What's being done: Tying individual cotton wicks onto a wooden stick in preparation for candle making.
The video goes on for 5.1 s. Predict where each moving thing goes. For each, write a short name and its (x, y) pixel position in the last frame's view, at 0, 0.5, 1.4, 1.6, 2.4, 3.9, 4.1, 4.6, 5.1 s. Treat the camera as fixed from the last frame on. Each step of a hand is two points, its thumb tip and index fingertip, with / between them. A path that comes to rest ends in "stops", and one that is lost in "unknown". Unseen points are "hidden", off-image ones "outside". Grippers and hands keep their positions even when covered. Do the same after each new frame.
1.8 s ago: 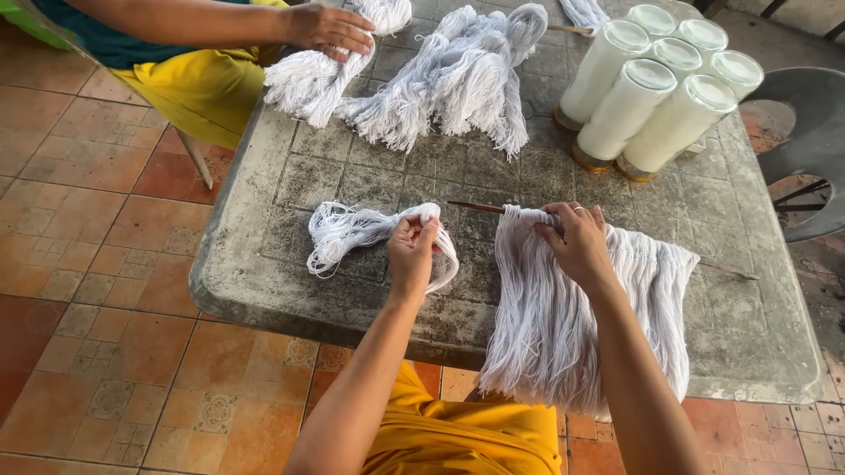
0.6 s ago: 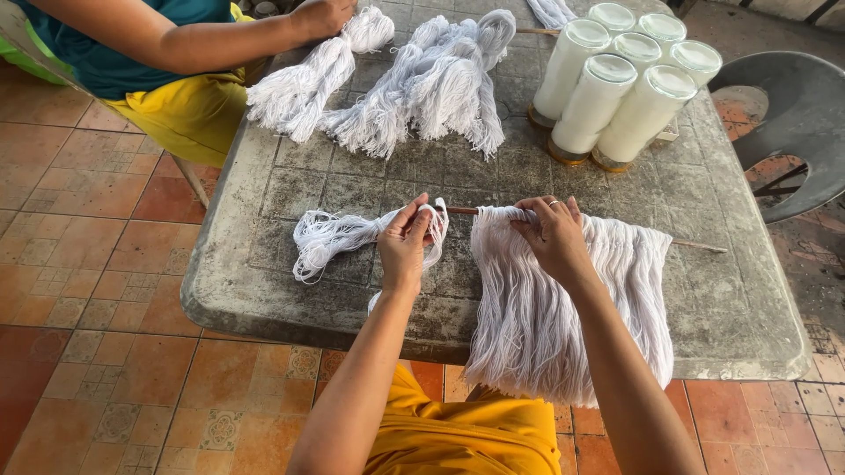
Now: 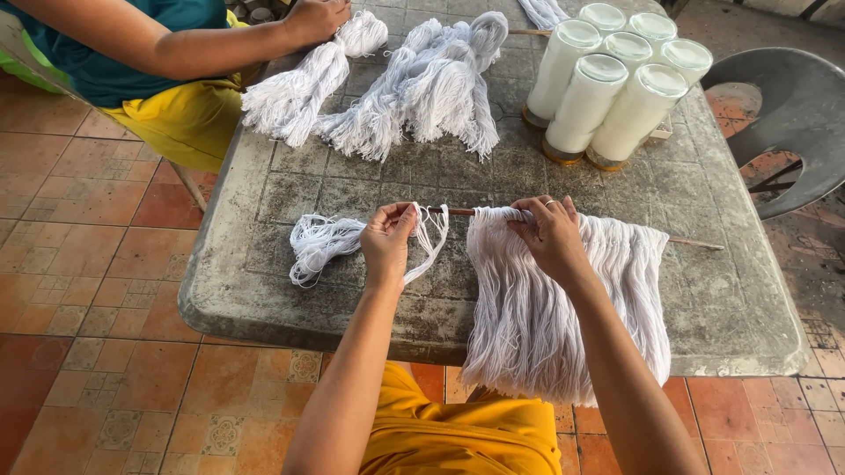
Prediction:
small bunch of looped white wicks: (428, 259) (431, 255) (425, 281) (424, 282) hidden hidden hidden hidden hidden
single white cotton wick: hidden hidden hidden hidden (425, 238) (499, 412) (461, 300) (443, 285) (455, 274)
left hand: (414, 208)/(409, 205) (407, 209)/(416, 199) (477, 225)/(475, 224) (485, 245)/(481, 240) (391, 242)/(393, 224) (379, 248)/(367, 222) (463, 265)/(488, 252) (357, 282)/(361, 278) (399, 295)/(418, 271)
right hand: (508, 225)/(513, 209) (505, 225)/(511, 209) (497, 224)/(503, 209) (499, 223)/(502, 207) (438, 255)/(433, 239) (533, 354)/(522, 356) (458, 276)/(463, 268) (523, 263)/(523, 252) (395, 291)/(399, 285)

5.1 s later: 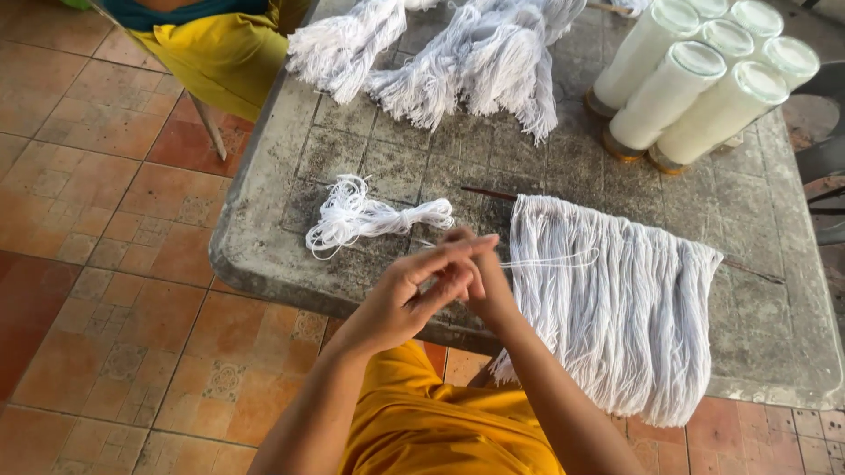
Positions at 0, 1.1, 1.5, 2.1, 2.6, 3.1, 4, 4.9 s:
single white cotton wick: (518, 264) (556, 267) (569, 267) (570, 265) (553, 270) (493, 275) (536, 274) (534, 285)
left hand: (470, 279)/(493, 256) (508, 283)/(507, 283) (526, 297)/(523, 302) (526, 297)/(520, 307) (440, 271)/(437, 280) (473, 293)/(471, 295) (541, 319)/(536, 315) (528, 289)/(537, 289)
right hand: (439, 271)/(444, 265) (507, 297)/(519, 292) (530, 285)/(514, 294) (523, 287)/(508, 285) (681, 268)/(673, 293) (501, 274)/(499, 269) (534, 268)/(542, 272) (539, 287)/(531, 298)

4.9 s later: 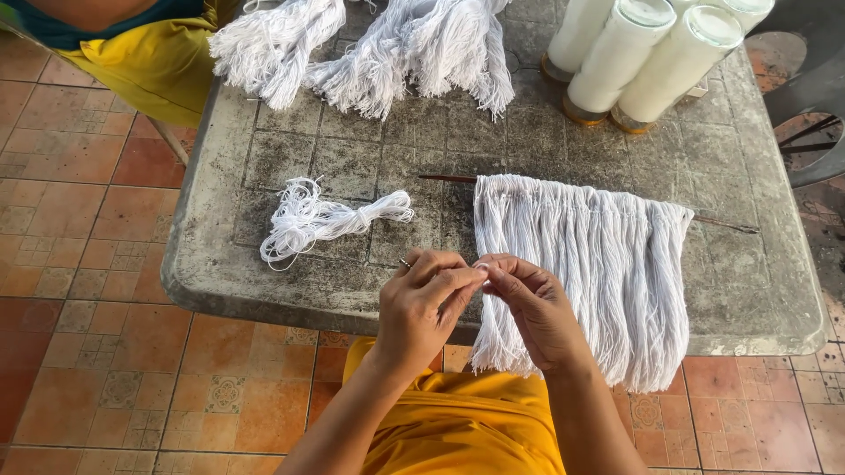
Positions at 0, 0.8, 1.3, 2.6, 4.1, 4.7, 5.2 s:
single white cotton wick: (482, 269) (468, 279) (464, 294) (487, 263) (520, 305) (624, 212) (542, 240)
single white cotton wick: hidden hidden hidden hidden (391, 273) (463, 246) (423, 272)
left hand: (474, 276)/(482, 275) (446, 269)/(433, 261) (457, 281)/(448, 260) (475, 283)/(466, 277) (379, 230)/(382, 200) (393, 263)/(408, 248) (368, 282)/(360, 274)
right hand: (489, 270)/(484, 282) (487, 273)/(475, 281) (462, 283)/(463, 289) (512, 248)/(446, 224) (490, 361)/(504, 375) (573, 219)/(582, 217) (495, 231)/(479, 267)

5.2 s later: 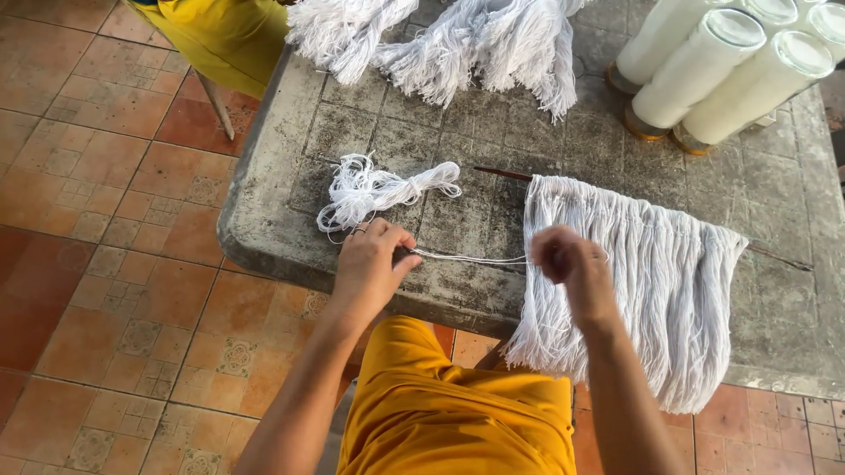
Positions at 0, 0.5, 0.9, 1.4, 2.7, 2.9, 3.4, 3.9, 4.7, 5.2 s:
single white cotton wick: (609, 241) (523, 257) (526, 272) (522, 274) (656, 256) (627, 259) (509, 228) (546, 239) (598, 239) (571, 250)
single white cotton wick: (475, 259) (547, 252) (549, 255) (554, 258) (506, 243) (492, 243) (473, 238) (480, 256) (546, 253) (543, 260)
left hand: (416, 262)/(409, 253) (437, 232)/(436, 237) (496, 265)/(490, 267) (487, 242)/(496, 228) (401, 240)/(402, 238) (398, 231)/(396, 226) (466, 239)/(452, 229) (489, 267)/(469, 256) (539, 258)/(532, 255) (538, 253)/(546, 241)
right hand: (559, 227)/(537, 261) (484, 261)/(479, 277) (487, 278)/(482, 281) (482, 280)/(478, 290) (611, 239)/(611, 255) (581, 256)/(590, 265) (471, 250)/(471, 238) (498, 268)/(495, 253) (545, 253)/(547, 246) (549, 257)/(544, 263)

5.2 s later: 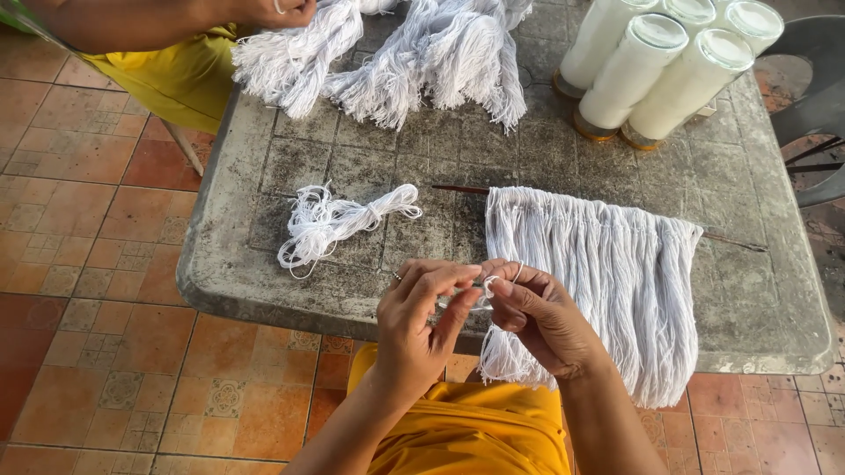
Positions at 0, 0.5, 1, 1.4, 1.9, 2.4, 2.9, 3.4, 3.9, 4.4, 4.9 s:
single white cotton wick: (486, 288) (481, 290) (466, 303) (473, 309) (477, 305) (515, 280) (514, 240) hidden hidden hidden hidden
single white cotton wick: hidden hidden hidden hidden hidden hidden hidden hidden (417, 221) (477, 409) (463, 268)
left hand: (474, 285)/(479, 274) (462, 281)/(466, 287) (444, 274)/(438, 269) (458, 287)/(454, 279) (474, 289)/(473, 277) (497, 296)/(491, 297) (383, 230)/(381, 207) (387, 234)/(391, 211) (392, 230)/(396, 221) (390, 230)/(392, 223) (398, 284)/(413, 277)
right hand: (495, 281)/(493, 287) (491, 278)/(485, 284) (482, 289)/(483, 299) (484, 283)/(462, 294) (481, 309)/(492, 332) (560, 255)/(501, 218) (637, 198)/(615, 204) (420, 223)/(421, 213) (430, 225)/(431, 224) (608, 432)/(645, 444) (589, 243)/(591, 237)

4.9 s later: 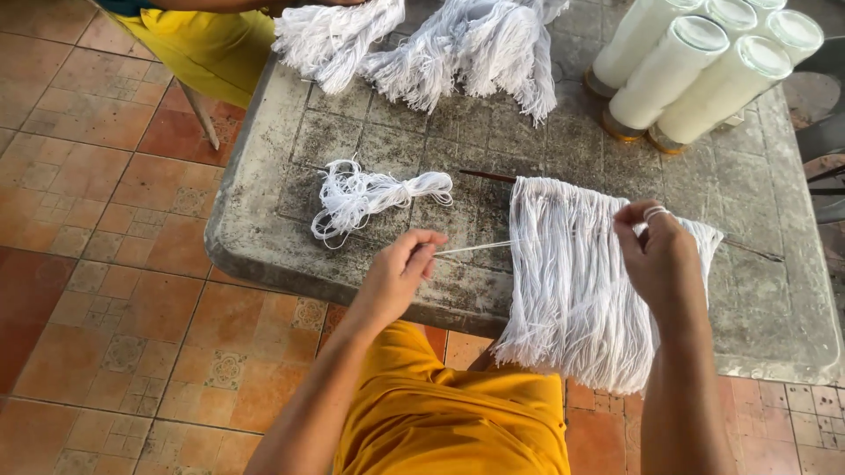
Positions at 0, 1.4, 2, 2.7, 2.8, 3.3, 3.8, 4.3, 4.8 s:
single white cotton wick: (491, 245) (532, 258) (531, 256) (531, 256) (532, 255) (518, 235) (467, 258) (441, 291) (479, 290)
left hand: (429, 254)/(442, 249) (453, 264)/(452, 261) (450, 269)/(447, 269) (453, 263)/(452, 265) (449, 262)/(448, 265) (448, 266)/(460, 273) (458, 263)/(462, 262) (498, 270)/(499, 268) (551, 370)/(549, 387)
right hand: (617, 231)/(620, 225) (454, 278)/(459, 276) (461, 284)/(462, 281) (461, 280)/(463, 282) (460, 279)/(462, 281) (583, 211)/(591, 223) (471, 263)/(472, 258) (508, 278)/(510, 271) (534, 257)/(541, 256)

